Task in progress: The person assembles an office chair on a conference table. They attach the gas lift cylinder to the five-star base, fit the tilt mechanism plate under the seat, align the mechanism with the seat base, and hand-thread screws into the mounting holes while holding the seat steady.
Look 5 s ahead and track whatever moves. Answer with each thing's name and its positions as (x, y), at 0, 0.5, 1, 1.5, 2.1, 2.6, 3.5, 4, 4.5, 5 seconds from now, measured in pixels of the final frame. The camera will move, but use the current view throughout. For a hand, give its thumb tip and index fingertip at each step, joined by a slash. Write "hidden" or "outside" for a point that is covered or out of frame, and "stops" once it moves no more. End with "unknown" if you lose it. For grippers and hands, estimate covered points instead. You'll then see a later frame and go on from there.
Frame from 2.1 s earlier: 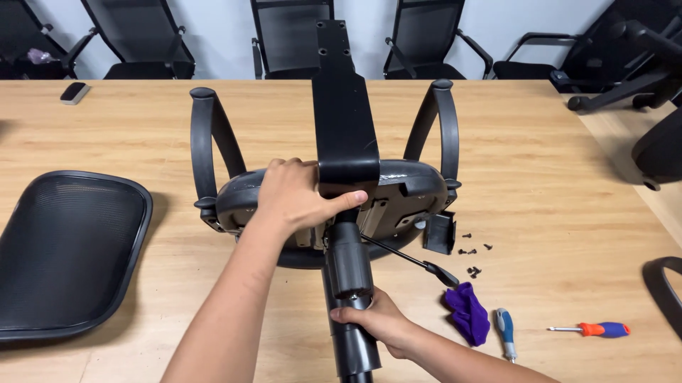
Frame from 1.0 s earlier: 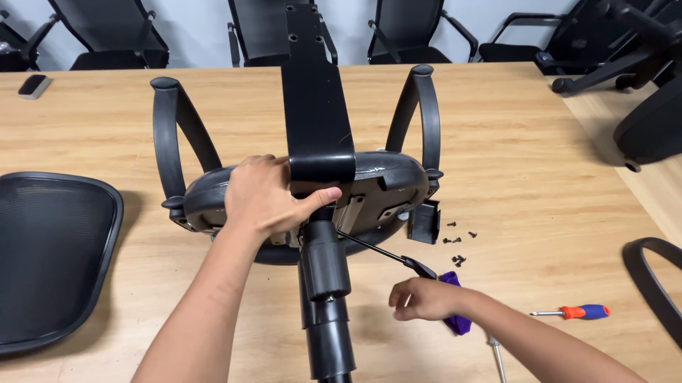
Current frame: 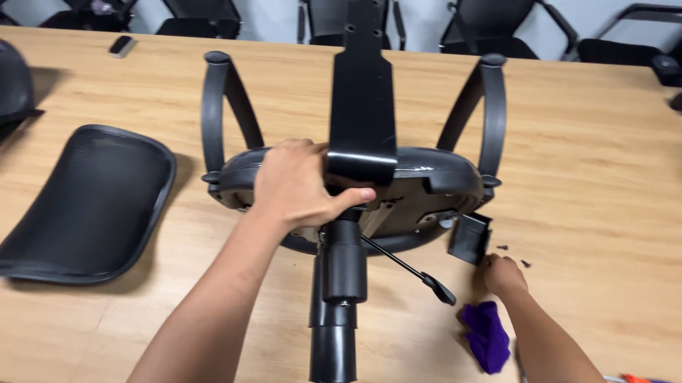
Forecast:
black chair seat with armrests: (352, 194) (352, 190) (344, 192) (340, 200) (339, 199) (345, 197) (348, 194) stops
tilt mechanism with back bracket and gas lift: (347, 215) (351, 212) (350, 211) (343, 219) (346, 211) (342, 211) (339, 209) stops
small black screw: (498, 235) (506, 207) (377, 225) (408, 212) (410, 210) (408, 206) (408, 205) (405, 206) (399, 211) (392, 210)
left hand: (372, 194)/(338, 163) (378, 192)/(340, 166) (373, 193)/(339, 167) (363, 202)/(339, 174) (360, 191)/(340, 170) (353, 182)/(346, 161) (331, 131)/(338, 122) (329, 124)/(339, 111) (333, 121)/(334, 110) (336, 119)/(338, 109)
right hand: (489, 265)/(487, 255) (503, 213)/(506, 208) (379, 225)/(377, 222) (408, 219)/(408, 216) (410, 215)/(415, 210) (408, 214)/(414, 209) (412, 209)/(413, 207) (408, 212)/(411, 207) (402, 215)/(405, 210) (394, 218)/(396, 211)

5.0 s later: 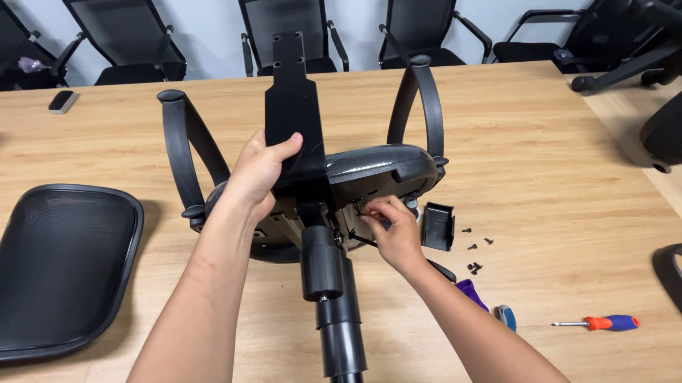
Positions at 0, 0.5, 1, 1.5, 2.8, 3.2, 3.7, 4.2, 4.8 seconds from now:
small black screw: (362, 211) (364, 201) (363, 206) (371, 203) stops
left hand: (299, 135)/(298, 128) (302, 133)/(299, 125) (313, 135)/(301, 126) (315, 138)/(289, 134) (299, 132)/(296, 110) (317, 141)/(297, 119) (324, 151)/(289, 132) (322, 147)/(291, 133) (321, 153)/(286, 139)
right hand: (365, 218)/(365, 211) (369, 206)/(374, 199) (365, 211)/(369, 203) (373, 207)/(377, 202) (374, 209)/(377, 198) (372, 208)/(377, 198) (373, 209)/(376, 204) (375, 208)/(377, 203) (371, 210)/(377, 210)

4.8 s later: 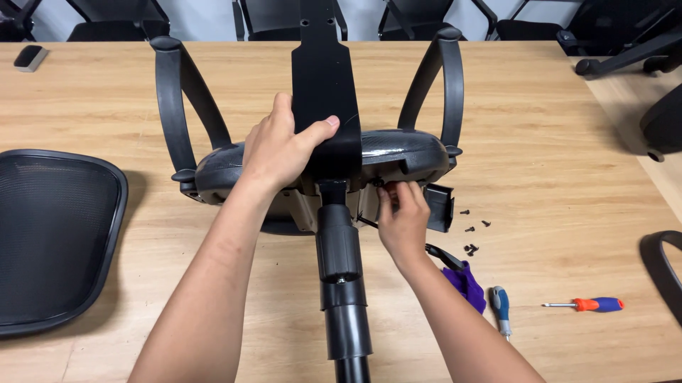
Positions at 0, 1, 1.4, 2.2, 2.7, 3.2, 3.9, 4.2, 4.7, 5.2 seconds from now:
left hand: (336, 124)/(296, 108) (339, 124)/(300, 114) (340, 123)/(297, 111) (320, 123)/(311, 95) (356, 187)/(331, 140) (338, 180)/(328, 137) (345, 169)/(332, 144) (350, 167)/(332, 145) (356, 170)/(334, 148) (347, 166)/(330, 142)
right hand: (382, 189)/(387, 189) (378, 188)/(375, 194) (379, 194)/(381, 192) (387, 191)/(383, 191) (388, 187)/(385, 187) (381, 184)/(386, 185) (381, 185)/(385, 186) (382, 185)/(385, 189) (380, 187)/(380, 188) (380, 186)/(372, 196)

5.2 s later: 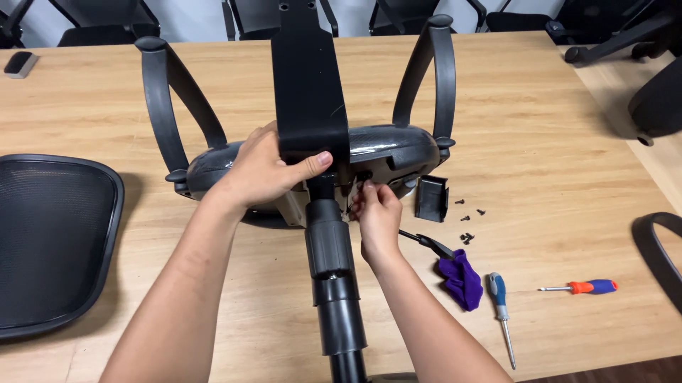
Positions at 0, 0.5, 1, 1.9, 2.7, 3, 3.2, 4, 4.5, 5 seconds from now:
left hand: (331, 162)/(314, 139) (336, 163)/(311, 142) (335, 162)/(312, 145) (334, 163)/(311, 141) (335, 164)/(313, 139) (335, 170)/(316, 138) (328, 178)/(316, 141) (323, 179)/(309, 138) stops

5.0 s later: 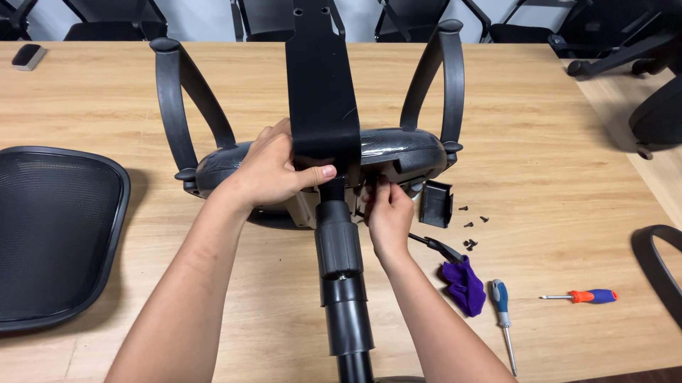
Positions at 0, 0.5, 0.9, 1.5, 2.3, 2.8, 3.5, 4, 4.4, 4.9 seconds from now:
right hand: (382, 175)/(369, 190) (372, 180)/(370, 188) (379, 175)/(372, 188) (374, 180)/(369, 192) (374, 179)/(367, 187) (378, 181)/(374, 188) (371, 183)/(373, 182) (376, 181)/(371, 185) (377, 179)/(367, 188) (371, 181)/(368, 186)

